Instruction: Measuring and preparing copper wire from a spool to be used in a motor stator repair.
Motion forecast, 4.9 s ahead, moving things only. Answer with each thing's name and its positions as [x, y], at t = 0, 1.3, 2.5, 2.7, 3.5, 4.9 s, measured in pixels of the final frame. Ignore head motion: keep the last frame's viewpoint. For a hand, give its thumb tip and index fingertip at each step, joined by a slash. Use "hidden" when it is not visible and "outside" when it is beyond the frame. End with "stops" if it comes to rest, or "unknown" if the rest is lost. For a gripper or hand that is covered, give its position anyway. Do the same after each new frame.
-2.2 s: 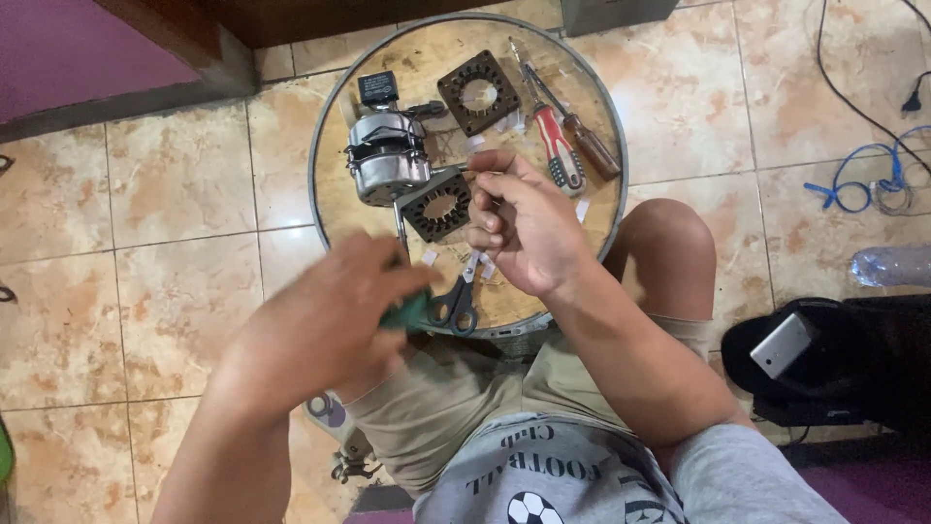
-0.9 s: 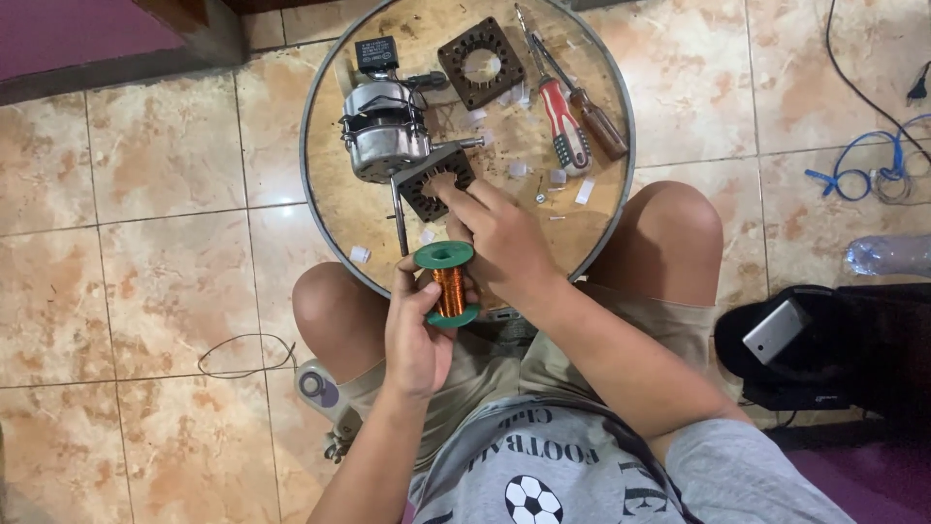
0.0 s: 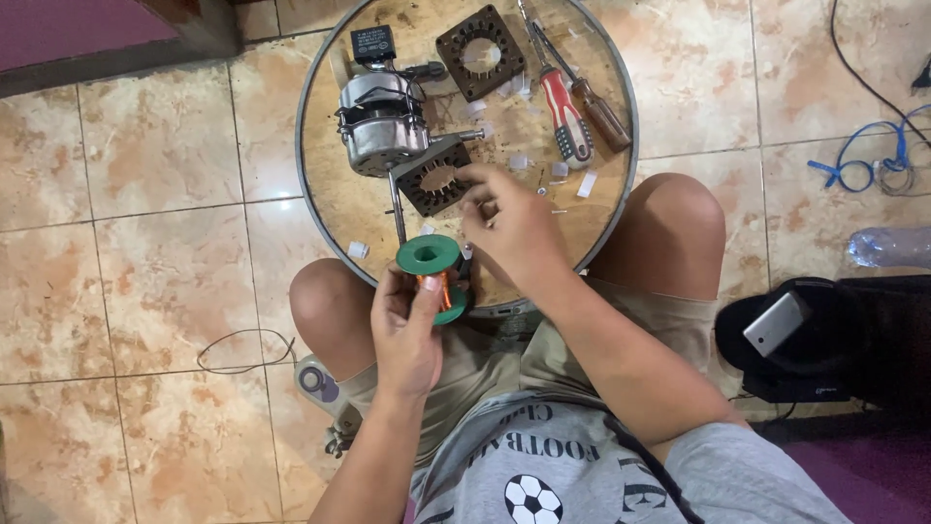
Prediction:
green spool of copper wire: [432, 277] [430, 295] [418, 297] [417, 294] [409, 288] [423, 356]
left hand: [435, 278]/[428, 263] [436, 295]/[437, 283] [415, 297]/[422, 281] [419, 294]/[422, 279] [412, 290]/[411, 270] [445, 379]/[453, 345]
right hand: [471, 212]/[461, 180] [456, 208]/[439, 183] [492, 179]/[484, 160] [474, 222]/[459, 192] [469, 208]/[441, 179] [497, 202]/[476, 183]

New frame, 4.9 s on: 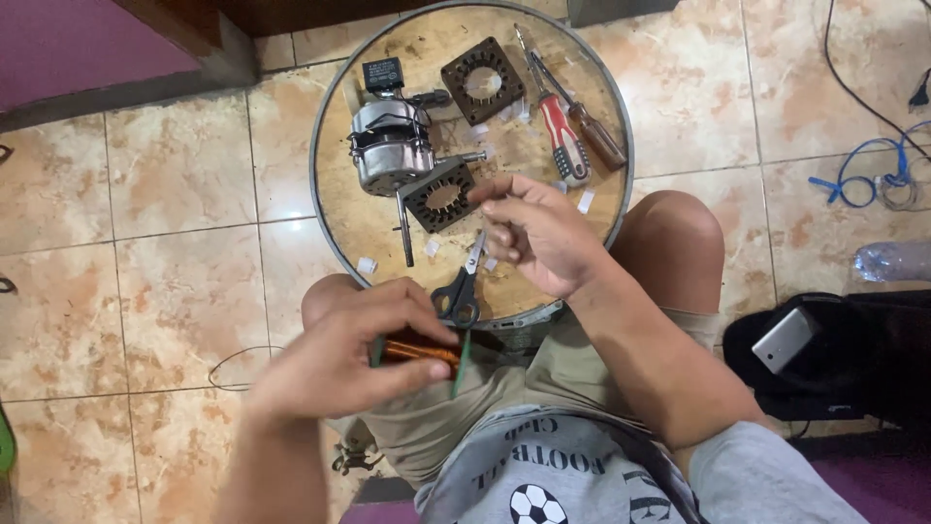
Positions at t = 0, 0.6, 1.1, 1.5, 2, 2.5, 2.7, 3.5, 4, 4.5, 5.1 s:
green spool of copper wire: [422, 355] [384, 213] [414, 292] [391, 239] [428, 269] [428, 272] [426, 274] [423, 273] [466, 222] [354, 238] [365, 218]
square dark stator core: [441, 196] [441, 196] [441, 196] [441, 196] [441, 196] [441, 196] [434, 198] [488, 206] [540, 157] [434, 213] [439, 206]
left hand: [443, 377]/[450, 345] [353, 215]/[353, 202] [417, 312]/[420, 295] [413, 233]/[380, 244] [446, 271]/[400, 245] [444, 282]/[405, 238] [438, 280]/[405, 237] [425, 278]/[409, 242] [472, 226]/[454, 187] [361, 234]/[329, 199] [368, 221]/[345, 189]
right hand: [492, 210]/[471, 192] [462, 209]/[442, 192] [454, 207]/[439, 191] [451, 206]/[443, 192] [449, 222]/[445, 202] [460, 218]/[460, 197] [443, 196]/[434, 147] [496, 208]/[503, 178] [555, 146]/[586, 112] [440, 199]/[439, 177] [439, 196]/[449, 165]

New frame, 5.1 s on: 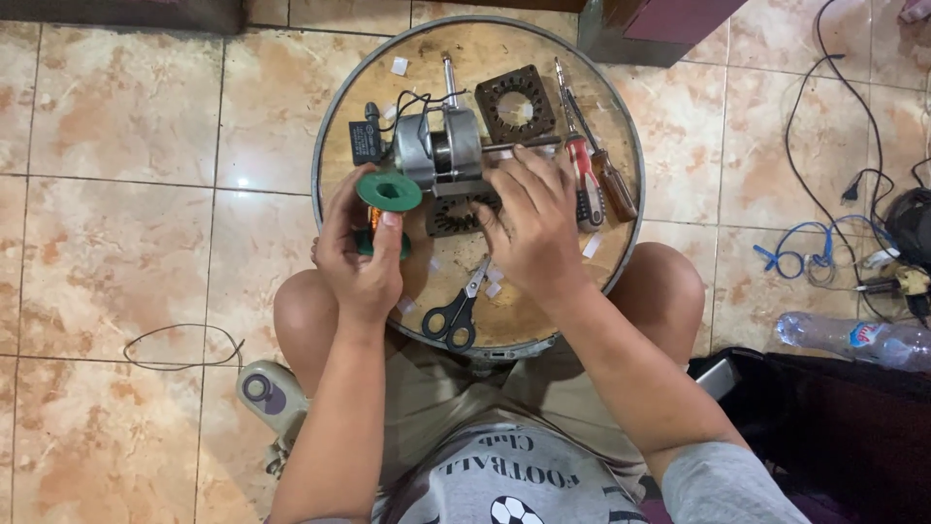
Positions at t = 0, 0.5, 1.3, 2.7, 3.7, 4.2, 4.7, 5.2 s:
green spool of copper wire: [386, 210] [386, 210] [372, 216] [399, 249] [427, 265] [424, 264] [432, 254] [430, 251]
square dark stator core: [461, 211] [456, 214] [446, 181] stops
silver fan motor with capacitor: [438, 150] [446, 140] [432, 117] stops
left hand: [390, 213]/[367, 174] [397, 216]/[367, 173] [378, 222]/[350, 179] [405, 253]/[376, 210] [427, 265]/[406, 225] [435, 268]/[416, 244] [442, 261]/[425, 236] [444, 255]/[420, 235]
right hand: [466, 201]/[482, 172] [459, 200]/[478, 173] [500, 201]/[505, 171] [460, 255]/[459, 219] [464, 266]/[448, 226] [450, 252]/[433, 212] [452, 214]/[437, 204] [454, 191]/[441, 179]

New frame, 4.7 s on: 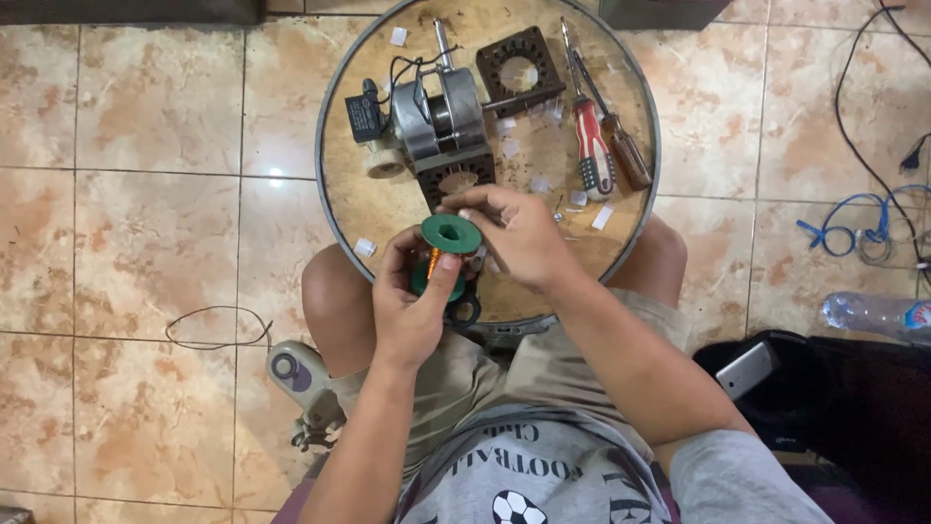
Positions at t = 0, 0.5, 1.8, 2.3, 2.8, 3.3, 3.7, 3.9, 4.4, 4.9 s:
green spool of copper wire: [444, 252] [442, 249] [418, 251] [426, 260] [431, 250] [424, 243] [424, 245] [413, 260] [416, 252] [427, 257]
left hand: [453, 258]/[437, 233] [455, 252]/[432, 233] [417, 253]/[406, 232] [430, 264]/[416, 240] [439, 252]/[424, 230] [435, 244]/[418, 222] [433, 250]/[415, 224] [414, 264]/[401, 240] [424, 259]/[403, 232] [440, 262]/[417, 239]
right hand: [463, 211]/[449, 201] [464, 189]/[450, 177] [470, 201]/[457, 181] [471, 179]/[471, 177] [461, 196]/[451, 179] [458, 200]/[446, 179] [460, 209]/[453, 180] [490, 198]/[484, 183] [465, 206]/[455, 189] [471, 208]/[466, 184]

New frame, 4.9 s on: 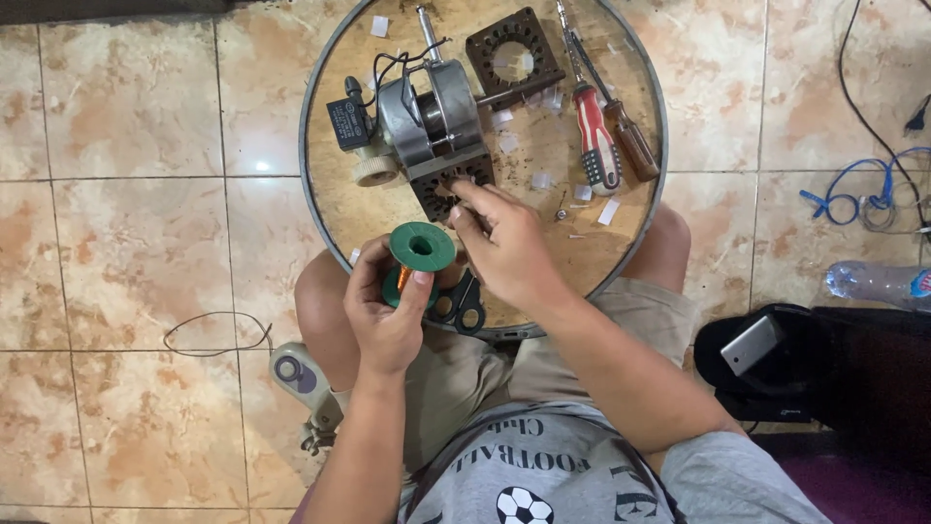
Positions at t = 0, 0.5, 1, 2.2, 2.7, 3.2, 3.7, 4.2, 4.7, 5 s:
green spool of copper wire: [416, 263] [388, 255] [384, 271] [365, 221] [396, 270] [417, 268] [420, 264] [404, 272] [397, 268] [415, 274]
left hand: [430, 268]/[405, 245] [398, 261]/[378, 239] [382, 278]/[370, 247] [394, 219]/[349, 203] [408, 278]/[381, 253] [409, 270]/[408, 244] [436, 271]/[415, 244] [412, 276]/[405, 257] [396, 264]/[393, 243] [418, 275]/[415, 261]
right hand: [459, 208]/[453, 183] [490, 202]/[483, 179] [458, 219]/[447, 190] [464, 208]/[451, 192] [454, 206]/[449, 187] [451, 210]/[439, 188] [448, 211]/[445, 187] [490, 200]/[489, 176] [450, 212]/[437, 186] [460, 205]/[449, 186]

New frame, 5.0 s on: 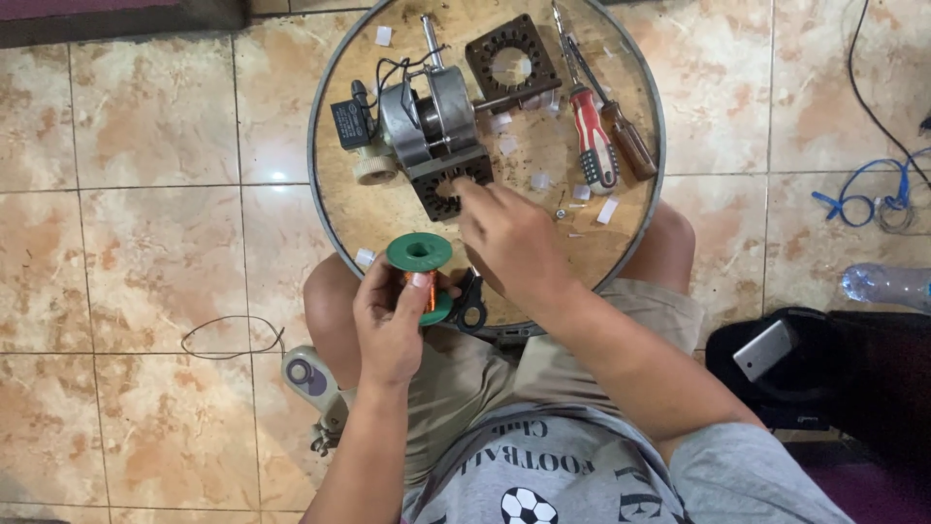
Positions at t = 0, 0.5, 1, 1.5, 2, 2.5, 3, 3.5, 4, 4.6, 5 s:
green spool of copper wire: [422, 272] [389, 264] [370, 282] [394, 282] [392, 279] [387, 274] [392, 276] [381, 272] [387, 266] stops
left hand: [424, 273]/[421, 259] [388, 260]/[385, 243] [357, 277]/[366, 257] [389, 286]/[390, 265] [390, 279]/[388, 261] [385, 273]/[383, 254] [393, 277]/[389, 254] [370, 270]/[376, 246] [380, 264]/[386, 246] [393, 264]/[384, 245] [396, 268]/[391, 250]
right hand: [466, 204]/[454, 186] [468, 212]/[463, 190] [463, 188]/[455, 176] [446, 194]/[440, 202] [462, 194]/[458, 204] [470, 189]/[470, 198] [471, 198]/[452, 178] [511, 180]/[521, 158] [461, 210]/[441, 175] [463, 207]/[451, 174] [478, 202]/[458, 178]

